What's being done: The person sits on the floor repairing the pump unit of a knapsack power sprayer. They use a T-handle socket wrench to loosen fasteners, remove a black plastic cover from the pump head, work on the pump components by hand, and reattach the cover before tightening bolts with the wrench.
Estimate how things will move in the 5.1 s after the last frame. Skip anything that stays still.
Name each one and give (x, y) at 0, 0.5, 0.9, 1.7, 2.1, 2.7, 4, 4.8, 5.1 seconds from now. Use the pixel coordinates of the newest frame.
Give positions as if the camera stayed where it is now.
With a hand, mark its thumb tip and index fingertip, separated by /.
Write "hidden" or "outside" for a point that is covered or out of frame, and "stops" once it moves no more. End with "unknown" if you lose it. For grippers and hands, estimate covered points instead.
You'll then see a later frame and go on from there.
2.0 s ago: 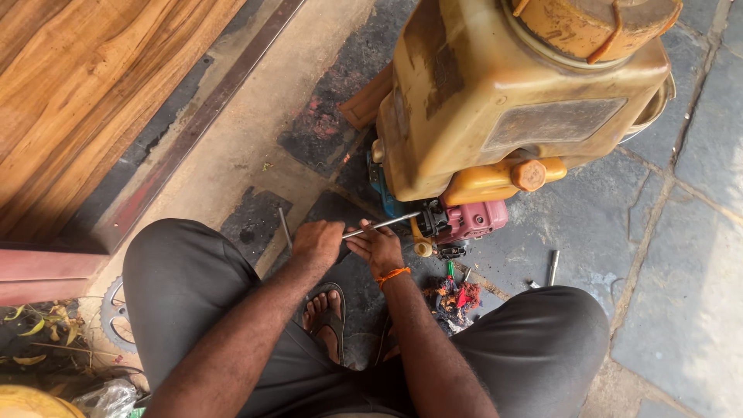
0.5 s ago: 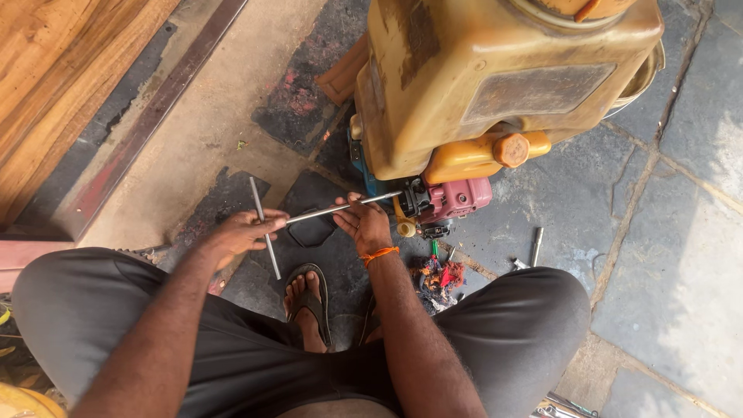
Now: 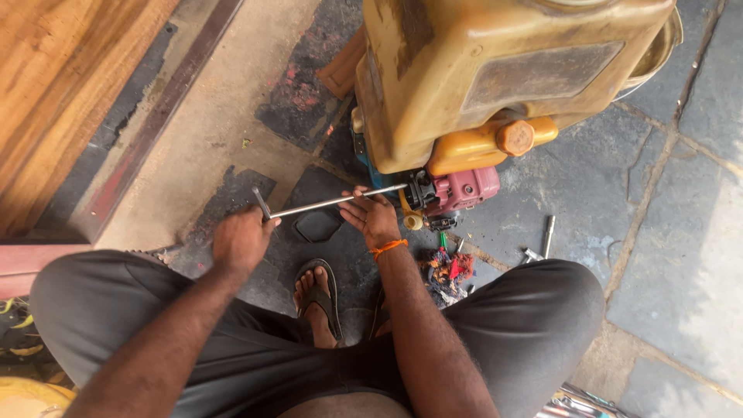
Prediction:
steel T-handle socket wrench: (334, 202) (339, 209) (338, 203) (332, 215) (338, 224) stops
left hand: (278, 225)/(259, 224) (246, 203)/(270, 235) (276, 185)/(286, 220) (272, 219)/(274, 232) (271, 233)/(273, 242) (272, 234)/(280, 243) (267, 231)/(289, 271) (284, 261)/(284, 256) (264, 237)/(272, 236)
right hand: (359, 194)/(356, 190) (362, 199)/(359, 195) (365, 190)/(360, 191) (359, 199)/(352, 203) (367, 207)/(362, 212) (369, 203)/(363, 208) (344, 212)/(338, 212) (347, 215)/(344, 212) (348, 211)/(344, 210)

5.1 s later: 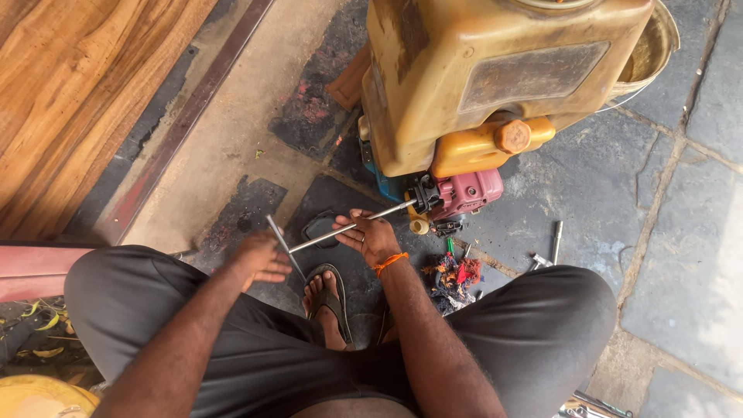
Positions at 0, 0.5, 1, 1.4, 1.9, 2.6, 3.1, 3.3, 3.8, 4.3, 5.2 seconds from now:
steel T-handle socket wrench: (349, 226) (351, 227) (350, 227) (355, 225) (348, 218) (348, 219) (348, 217) (349, 221) (354, 217) (349, 236) (470, 278)
left hand: (275, 239)/(283, 239) (286, 224)/(308, 261) (290, 219)/(296, 241) (272, 203)/(290, 218) (295, 230)/(314, 250) (280, 214)/(297, 232) (294, 221)/(299, 226) (292, 226)/(298, 233) (278, 196)/(284, 218) (289, 222)/(288, 236) (322, 230)/(306, 219)
right hand: (356, 214)/(352, 213) (355, 216)/(354, 214) (358, 213)/(354, 212) (362, 213)/(356, 214) (366, 206)/(358, 212) (367, 207)/(361, 212) (371, 204)/(361, 211) (372, 206)/(367, 207) (372, 208)/(371, 206) (369, 224)/(362, 225) (479, 252)/(490, 249)

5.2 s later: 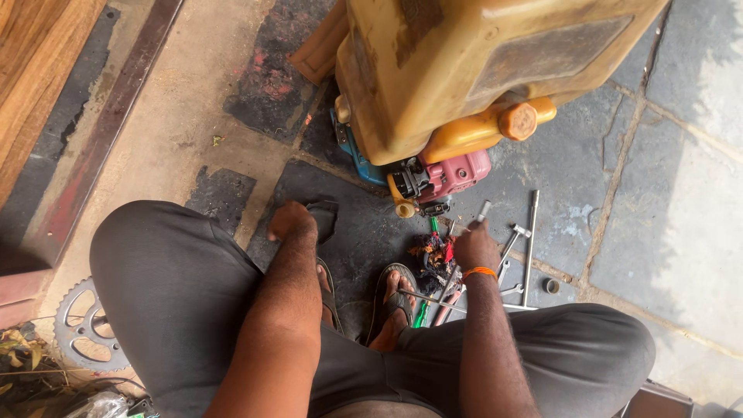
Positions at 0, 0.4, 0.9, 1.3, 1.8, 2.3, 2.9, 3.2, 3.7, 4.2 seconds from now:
black plastic cover: (319, 217) (323, 218) (382, 221) (386, 226) (392, 196) (394, 192) (394, 180) (398, 181) (401, 180) (394, 182)
left hand: (303, 220)/(283, 209) (315, 226)/(298, 217) (383, 216)/(362, 209) (387, 206)/(387, 217) (391, 175)/(383, 178) (395, 177)/(385, 178) (402, 182)/(383, 178) (404, 180)/(393, 173) (390, 172)/(374, 173) (349, 153)/(347, 166)
right hand: (468, 231)/(478, 226) (461, 237)/(469, 240) (392, 230)/(390, 222) (386, 225)/(377, 216) (408, 234)/(413, 212) (383, 260)/(391, 234) (377, 255)/(385, 232) (376, 255)/(384, 231) (584, 238)/(589, 200) (652, 369)/(647, 349)

